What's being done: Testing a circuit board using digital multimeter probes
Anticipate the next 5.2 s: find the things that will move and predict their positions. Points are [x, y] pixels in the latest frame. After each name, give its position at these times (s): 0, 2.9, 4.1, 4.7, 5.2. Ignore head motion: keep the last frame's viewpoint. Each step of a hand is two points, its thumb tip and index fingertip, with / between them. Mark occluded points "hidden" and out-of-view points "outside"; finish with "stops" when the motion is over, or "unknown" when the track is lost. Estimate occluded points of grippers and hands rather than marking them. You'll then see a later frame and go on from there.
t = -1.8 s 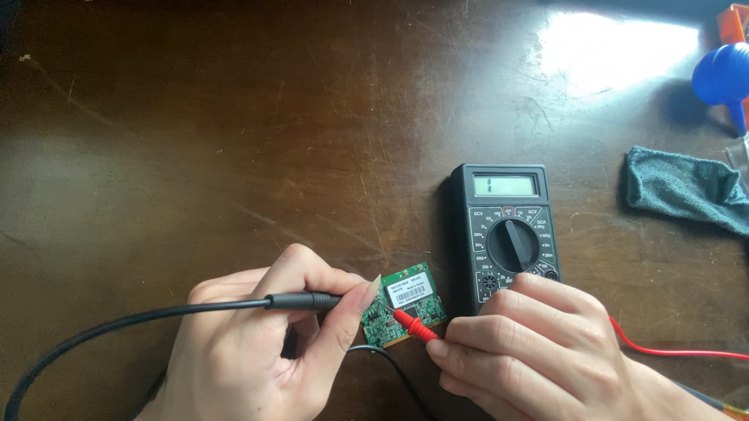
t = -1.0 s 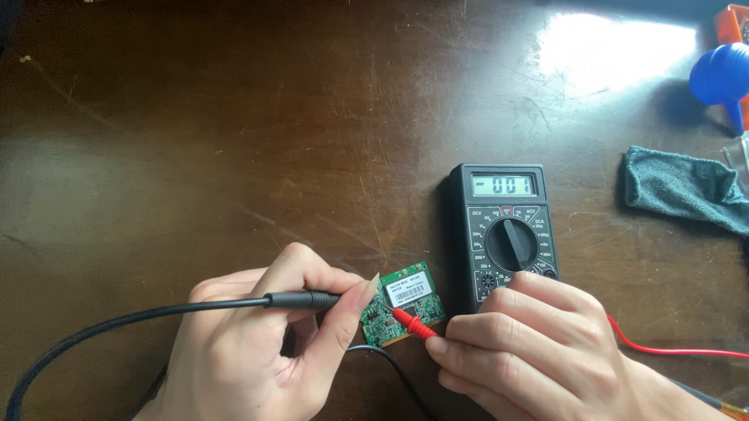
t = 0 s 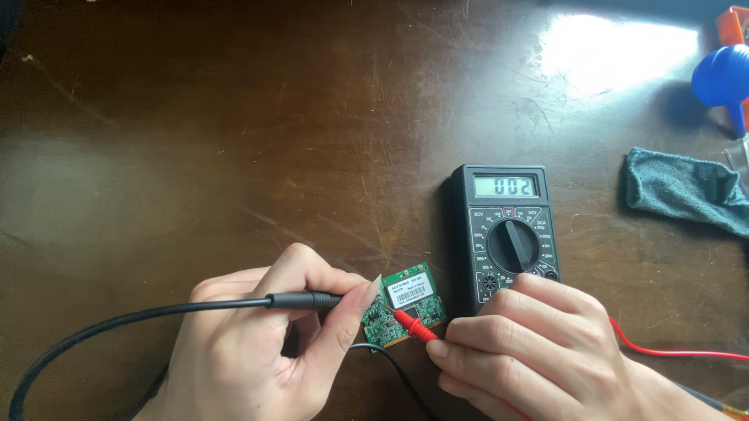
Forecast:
red test probe with lead: [426, 334] outside hidden hidden hidden
black test probe with lead: [314, 302] outside hidden hidden hidden
left hand: [366, 290]/[352, 303] outside/[572, 372] [478, 347]/[522, 113] [473, 352]/[511, 98] [468, 345]/[508, 105]
right hand: [433, 371]/[433, 342] outside [526, 231]/[530, 258] [500, 241]/[558, 256] [503, 248]/[543, 246]

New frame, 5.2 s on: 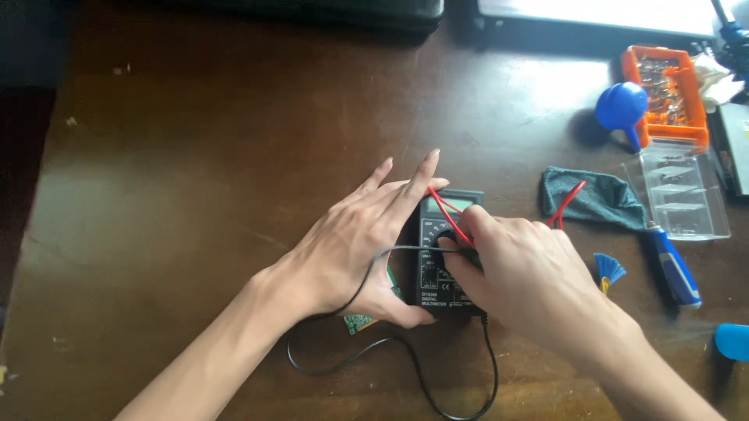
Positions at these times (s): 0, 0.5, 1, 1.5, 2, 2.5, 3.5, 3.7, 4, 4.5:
black digital multimeter: [449, 250] [493, 213] outside hidden outside [282, 62] outside [275, 315] [377, 80] outside
black test probe with lead: hidden hidden hidden hidden [595, 278] [528, 216] hidden hidden hidden hidden
left hand: [424, 327]/[432, 158] [461, 303]/[449, 97] unknown
right hand: [450, 253]/[479, 250] outside/[717, 384] [586, 267]/[615, 254] [402, 156]/[434, 84] [425, 160]/[478, 165] outside [305, 227]/[404, 256] [349, 226]/[360, 223] [474, 55]/outside unknown

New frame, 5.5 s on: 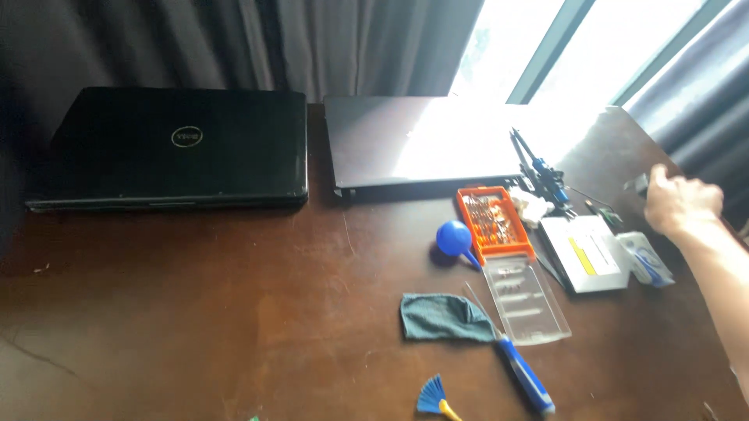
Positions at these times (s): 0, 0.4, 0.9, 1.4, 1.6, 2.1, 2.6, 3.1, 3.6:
black digital multimeter: [661, 193] [636, 226] [636, 226] [636, 226] [636, 226] [636, 226] hidden hidden hidden
blue soldering iron with cord: [542, 170] [542, 170] [544, 150] [452, 350] outside outside outside outside outside
right hand: [652, 204]/[658, 185] [612, 194]/[620, 183] [537, 148]/[559, 162] [577, 272]/[594, 269] outside outside outside outside outside

